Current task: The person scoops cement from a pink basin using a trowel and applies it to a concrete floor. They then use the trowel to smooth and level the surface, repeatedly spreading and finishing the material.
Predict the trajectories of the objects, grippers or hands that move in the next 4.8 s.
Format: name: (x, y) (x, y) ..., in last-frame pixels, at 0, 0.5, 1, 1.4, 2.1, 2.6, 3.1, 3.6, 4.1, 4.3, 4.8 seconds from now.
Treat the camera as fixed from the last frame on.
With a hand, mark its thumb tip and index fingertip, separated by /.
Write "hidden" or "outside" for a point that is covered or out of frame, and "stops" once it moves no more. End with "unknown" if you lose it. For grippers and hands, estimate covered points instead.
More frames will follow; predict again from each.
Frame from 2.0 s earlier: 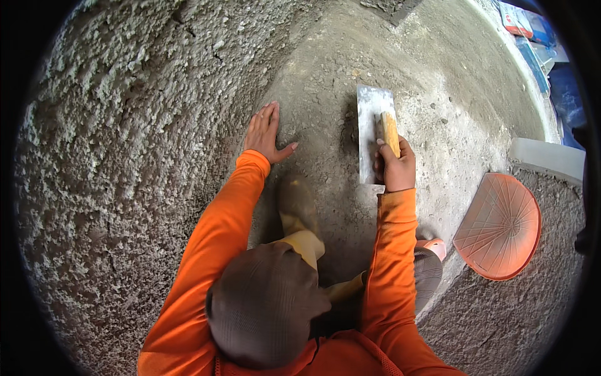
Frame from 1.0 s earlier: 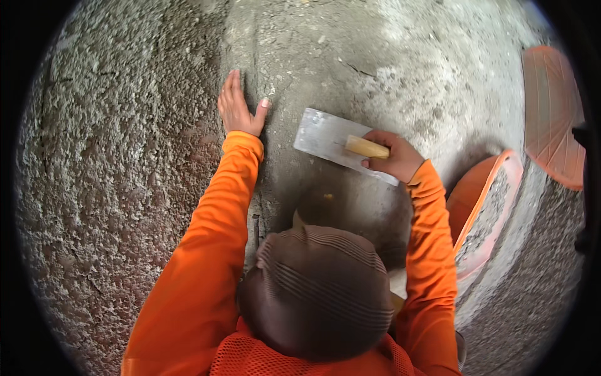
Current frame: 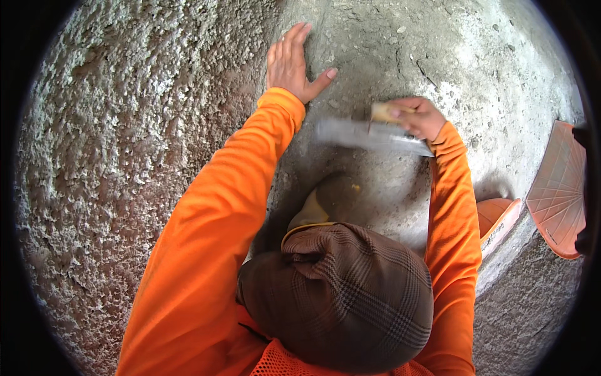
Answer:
steel trowel with wooden handle: (373, 134) (353, 144) (354, 134) (399, 81) (391, 48) (364, 70) (327, 38) (311, 27) (345, 36) (326, 22) outside
left hand: (335, 72)/(308, 27) (335, 71)/(307, 27) (333, 70)/(305, 26) (333, 70)/(305, 26) (327, 69)/(301, 24) (330, 74)/(302, 25) (328, 79)/(299, 25) (323, 76)/(295, 27) stops
right hand: (395, 108)/(388, 104) (370, 122)/(363, 111) (371, 129)/(362, 112) (428, 86)/(423, 77) (402, 50)/(400, 39) (381, 61)/(381, 48) (351, 49)/(336, 51) (333, 38)/(325, 42) (373, 42)/(352, 45) (352, 30)/(335, 36) (357, 8)/(342, 12)

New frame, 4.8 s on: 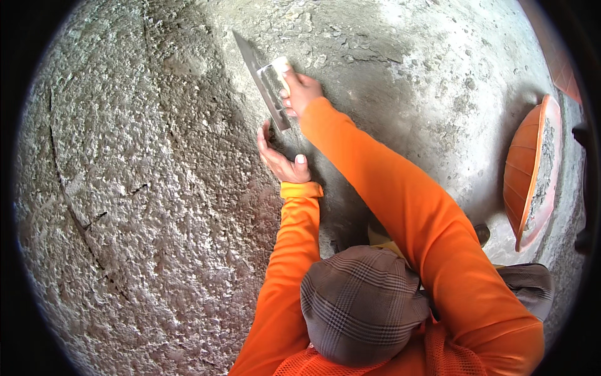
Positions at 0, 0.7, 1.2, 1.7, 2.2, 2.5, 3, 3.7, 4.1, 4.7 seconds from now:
steel trowel with wooden handle: (263, 82) (266, 86) (298, 73) (272, 47) (258, 62) (263, 46) (268, 76) (292, 40) (286, 43) (305, 94)
right hand: (285, 69)/(282, 80) (289, 70)/(285, 86) (319, 62)/(311, 77) (305, 32)/(287, 49) (281, 39)/(270, 60) (283, 37)/(271, 60) (290, 44)/(282, 66) (307, 34)/(283, 50) (303, 36)/(287, 58) (313, 85)/(313, 58)

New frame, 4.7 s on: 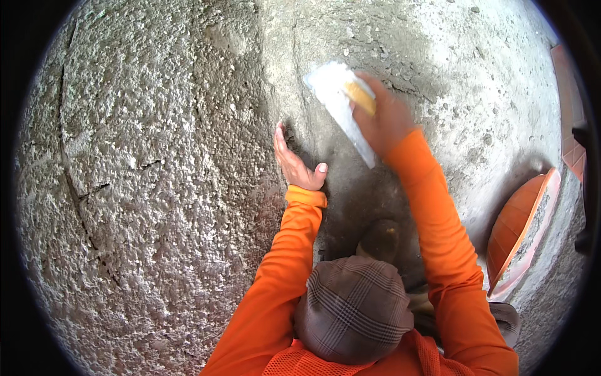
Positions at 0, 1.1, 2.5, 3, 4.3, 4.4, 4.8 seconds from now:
steel trowel with wooden handle: (342, 108) (352, 93) (345, 81) (334, 75) (319, 46) (334, 43) (296, 47)
right hand: (353, 102)/(359, 75) (339, 94)/(341, 69) (335, 70)/(337, 48) (359, 81)/(352, 73) (339, 37)/(333, 52) (351, 36)/(344, 50) (315, 33)/(308, 52)

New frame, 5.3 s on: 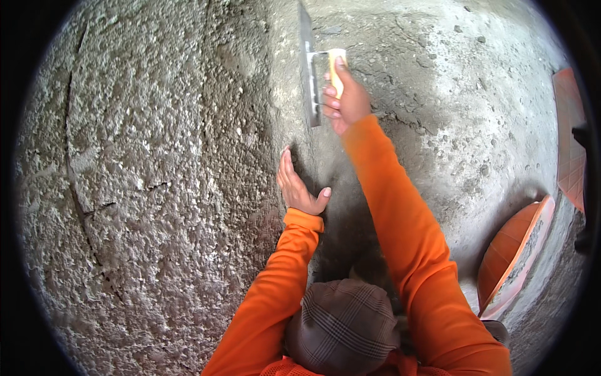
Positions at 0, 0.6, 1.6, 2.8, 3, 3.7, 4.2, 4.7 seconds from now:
steel trowel with wooden handle: (313, 64) (313, 82) (306, 65) (306, 54) (300, 72) (292, 78) (331, 67) (298, 67)
right hand: (342, 62)/(332, 79) (340, 74)/(327, 92) (326, 55)/(321, 73) (324, 47)/(320, 63) (314, 57)/(316, 72) (306, 68)/(313, 80) (334, 60)/(337, 72) (313, 61)/(312, 76)

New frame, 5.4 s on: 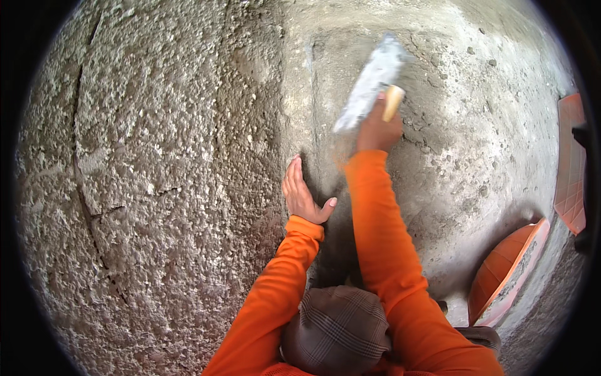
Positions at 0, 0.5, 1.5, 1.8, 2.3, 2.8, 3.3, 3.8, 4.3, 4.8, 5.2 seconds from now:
steel trowel with wooden handle: (372, 85) (324, 89) (340, 87) (338, 88) (393, 84) (440, 33) (419, 68) (407, 53) (402, 60) (315, 94) (390, 125)
right hand: (374, 91)/(369, 101) (345, 79)/(335, 95) (357, 76)/(352, 94) (359, 83)/(351, 95) (427, 79)/(411, 89) (456, 61)/(451, 49) (442, 86)/(434, 78) (430, 74)/(417, 63) (428, 70)/(412, 63) (331, 98)/(336, 105) (402, 137)/(404, 144)

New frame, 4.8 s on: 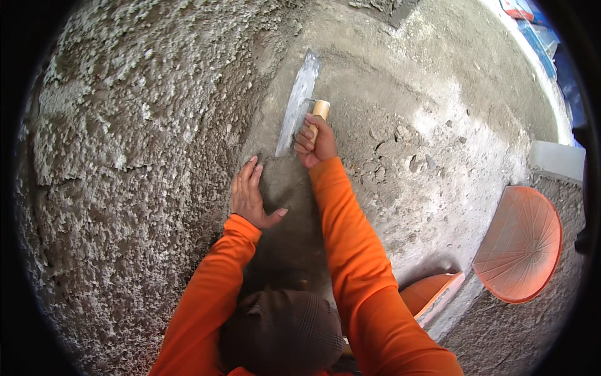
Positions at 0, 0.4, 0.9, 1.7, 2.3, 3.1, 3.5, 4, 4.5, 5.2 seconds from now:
steel trowel with wooden handle: (300, 103) (353, 159) (318, 193) (360, 224) (460, 347) (378, 368) (383, 366) (411, 339) (427, 298) (415, 256)
pink scoop basin with cement rubble: (432, 298) (432, 298) (432, 298) (432, 298) (432, 298) (422, 328) (403, 328) (371, 313) (380, 342) (343, 321)
left hand: (286, 206)/(260, 164) (286, 204)/(262, 163) (283, 198)/(257, 158) (282, 192)/(259, 156) (288, 183)/(278, 157) (403, 303)/(408, 292) (339, 297)/(352, 285) (273, 312)/(281, 298) (307, 282)/(308, 259) (262, 283)/(267, 258)
right hand: (312, 114)/(314, 122) (360, 173)/(359, 180) (332, 193)/(334, 199) (373, 231)/(374, 236) (448, 366)/(452, 363) outside (380, 375)/(377, 374) (402, 343)/(402, 343) (404, 309)/(415, 306) (400, 279)/(412, 270)

